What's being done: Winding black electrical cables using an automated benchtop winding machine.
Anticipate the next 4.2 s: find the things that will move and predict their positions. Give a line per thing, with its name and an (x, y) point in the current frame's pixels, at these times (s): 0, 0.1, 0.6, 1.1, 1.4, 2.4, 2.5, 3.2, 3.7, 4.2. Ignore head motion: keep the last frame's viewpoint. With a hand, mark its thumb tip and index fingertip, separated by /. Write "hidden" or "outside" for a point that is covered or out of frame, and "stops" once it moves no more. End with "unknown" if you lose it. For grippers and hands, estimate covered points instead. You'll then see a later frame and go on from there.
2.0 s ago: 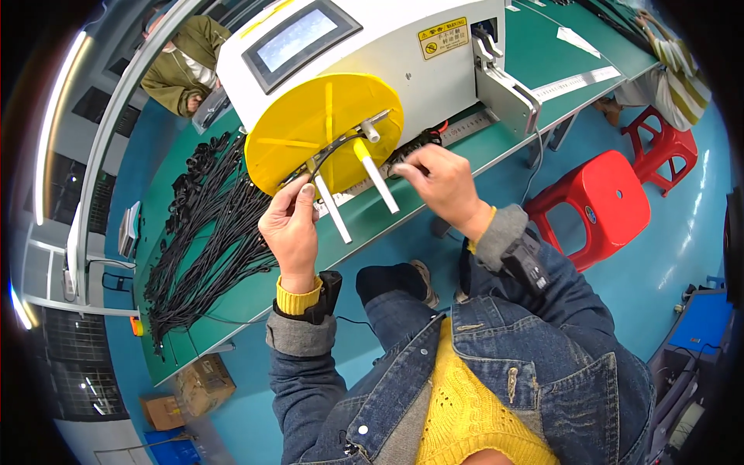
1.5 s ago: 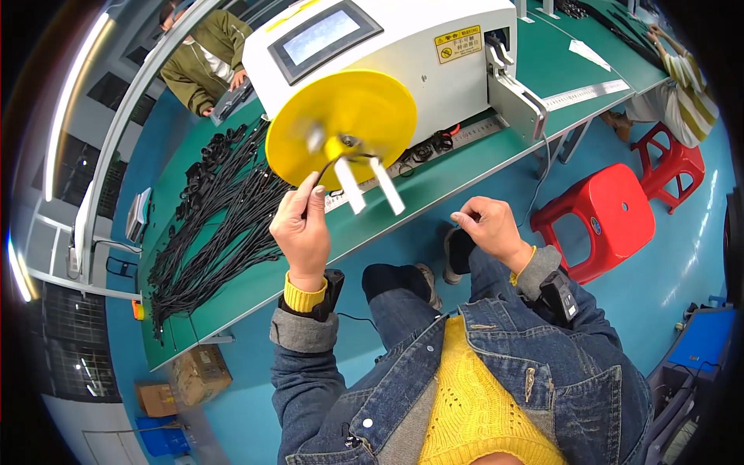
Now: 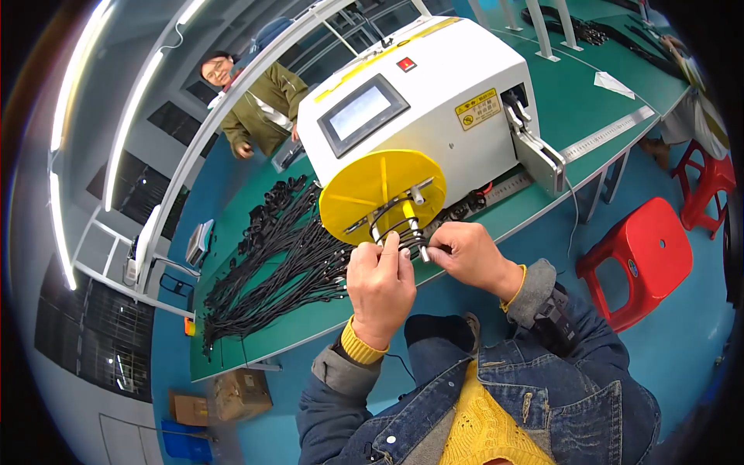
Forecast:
black electrical cable: (407, 236) (405, 237) (408, 239) (408, 234) (409, 238) (414, 240) (415, 240) (451, 298) (452, 335) (463, 342)
left hand: (404, 256)/(395, 235) (403, 260)/(392, 238) (405, 254)/(369, 222) (404, 254)/(376, 224) (406, 256)/(374, 224) (409, 254)/(395, 234) (411, 253)/(399, 234) (452, 312)/(442, 298) (455, 328)/(470, 327) (481, 360)/(477, 348)
right hand: (430, 252)/(436, 249) (430, 252)/(437, 249) (435, 246)/(430, 195) (429, 254)/(425, 189) (431, 252)/(425, 188) (422, 252)/(421, 214) (419, 253)/(420, 217) (452, 291)/(463, 285) (455, 326)/(459, 313) (465, 333)/(467, 322)

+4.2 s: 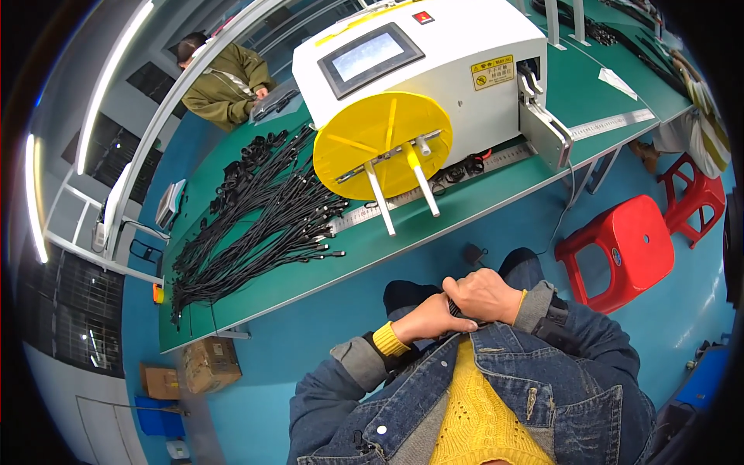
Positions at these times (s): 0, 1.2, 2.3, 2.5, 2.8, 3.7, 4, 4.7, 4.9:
black electrical cable: (455, 307) (437, 289) (379, 281) (368, 277) (369, 265) (384, 252) (422, 276) (419, 274) (427, 279)
small black elastic band: hidden hidden hidden (369, 217) (382, 255) (416, 279) (441, 257) (423, 271) (430, 277)
left hand: (476, 327)/(469, 315) (455, 301)/(453, 304) (397, 278)/(399, 282) (385, 271)/(387, 274) (386, 261)/(388, 260) (409, 254)/(410, 255) (440, 287)/(439, 288) (400, 259)/(438, 264) (412, 263)/(444, 272)
right hand: (456, 298)/(459, 287) (446, 288)/(448, 279) (372, 210)/(381, 205) (371, 219)/(378, 220) (388, 253)/(394, 263) (434, 291)/(431, 298) (445, 264)/(434, 261) (451, 246)/(445, 250) (433, 248)/(437, 256)

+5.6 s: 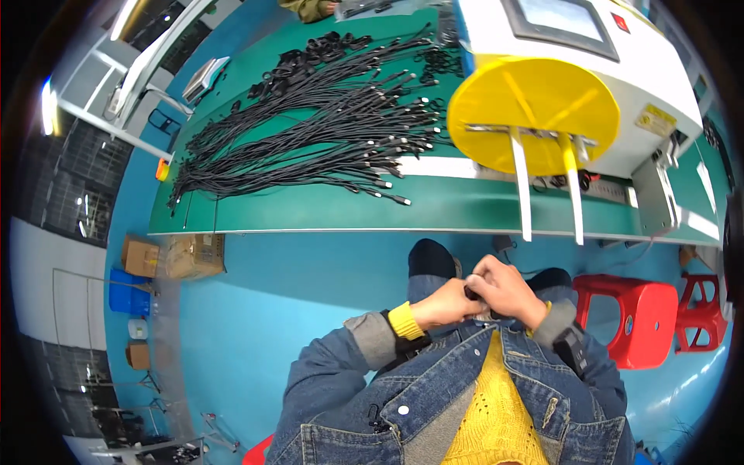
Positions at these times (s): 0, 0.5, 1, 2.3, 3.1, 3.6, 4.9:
black electrical cable: hidden hidden (312, 161) (564, 219) (516, 141) (510, 163) (559, 201)
left hand: (483, 304)/(477, 300) (327, 145)/(323, 136) (314, 158)/(314, 151) (552, 223)/(568, 204) (510, 151)/(512, 142) (486, 182)/(490, 163) (566, 230)/(567, 188)
right hand: (472, 279)/(484, 277) (492, 288)/(497, 295) (496, 297)/(500, 300) (606, 252)/(619, 227) (567, 171)/(571, 174) (567, 255)/(567, 257) (559, 223)/(558, 230)

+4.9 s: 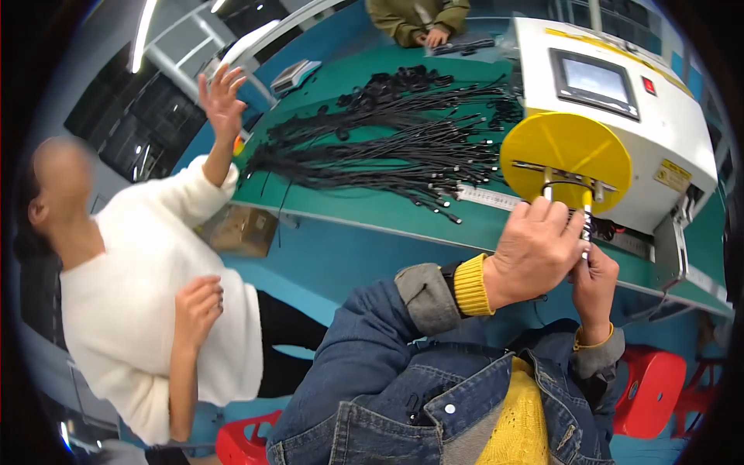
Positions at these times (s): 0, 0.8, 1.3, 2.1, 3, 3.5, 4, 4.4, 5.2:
black electrical cable: (575, 227) (565, 222) (562, 214) (550, 284) (514, 320) (522, 315) (511, 315) (509, 313) (504, 303)
left hand: (576, 245)/(578, 211) (548, 236)/(551, 187) (549, 218)/(547, 189) (547, 296)/(538, 282) (541, 301)/(533, 323) (529, 328)/(517, 332) (519, 331)/(512, 335) (508, 331)/(504, 333) (514, 318)/(509, 319)
right hand: (576, 250)/(575, 257) (558, 242)/(597, 187) (552, 228)/(583, 199) (546, 280)/(563, 278) (528, 309)/(536, 304) (524, 311)/(526, 307) (516, 316)/(520, 309) (514, 317)/(524, 309) (548, 252)/(559, 252)

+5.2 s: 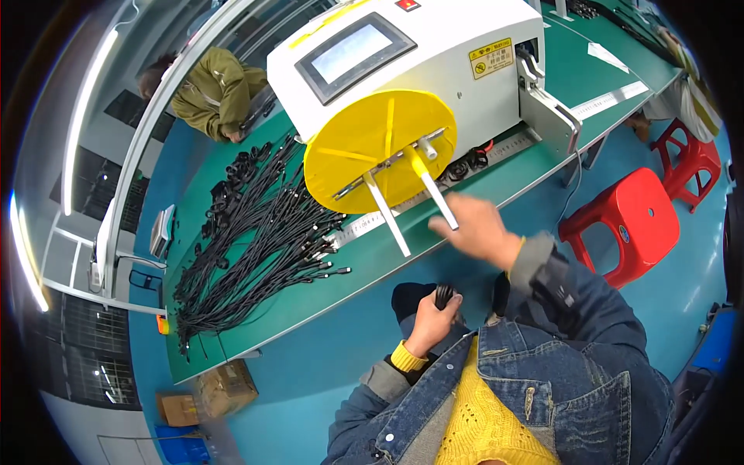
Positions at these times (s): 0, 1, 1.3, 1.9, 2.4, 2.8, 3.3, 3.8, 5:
black electrical cable: (443, 298) (409, 250) (397, 261) (431, 293) (424, 292) (432, 294) (436, 300) (440, 305) hidden
small black elastic band: hidden (431, 244) (423, 272) (425, 282) (428, 292) (433, 295) hidden hidden hidden
left hand: (462, 300)/(459, 304) (423, 243)/(426, 246) (417, 256)/(419, 261) (449, 292)/(447, 284) (433, 314)/(449, 278) (432, 316)/(452, 291) (462, 302)/(465, 305) (426, 279)/(456, 296) (464, 307)/(456, 302)
right hand: (439, 229)/(451, 219) (436, 243)/(438, 249) (430, 280)/(429, 286) (444, 312)/(424, 274) (462, 269)/(456, 267) (441, 266)/(446, 271) (429, 292)/(443, 280) (448, 291)/(449, 280) (432, 296)/(442, 288)

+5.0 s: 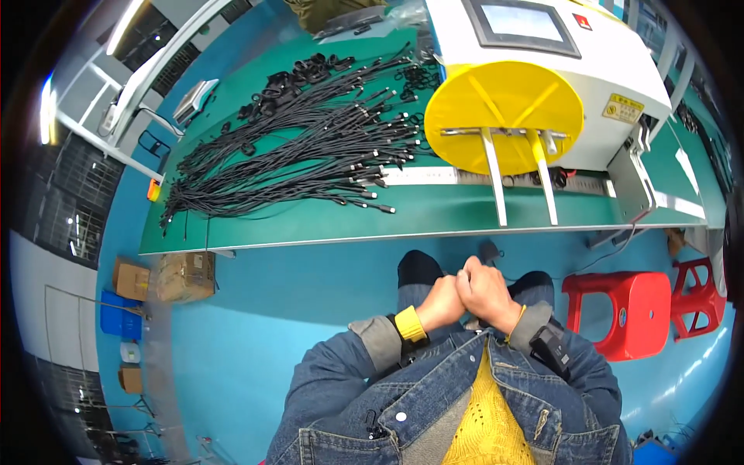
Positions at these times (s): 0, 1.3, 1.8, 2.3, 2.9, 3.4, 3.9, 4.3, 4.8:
black electrical cable: hidden hidden (299, 186) (326, 253) (468, 299) (508, 205) (510, 154) (500, 132) (481, 143)
left hand: (476, 301)/(470, 292) (311, 187)/(308, 182) (298, 187)/(296, 182) (322, 250)/(325, 247) (446, 302)/(452, 299) (496, 207)/(500, 195) (503, 161)/(502, 154) (493, 138)/(489, 134) (467, 153)/(467, 149)
right hand: (455, 275)/(466, 272) (470, 313)/(473, 315) (478, 311)/(478, 314) (481, 285)/(478, 260) (532, 282)/(547, 266) (549, 239)/(560, 216) (550, 185)/(556, 173) (531, 155)/(539, 166) (518, 226)/(524, 230)

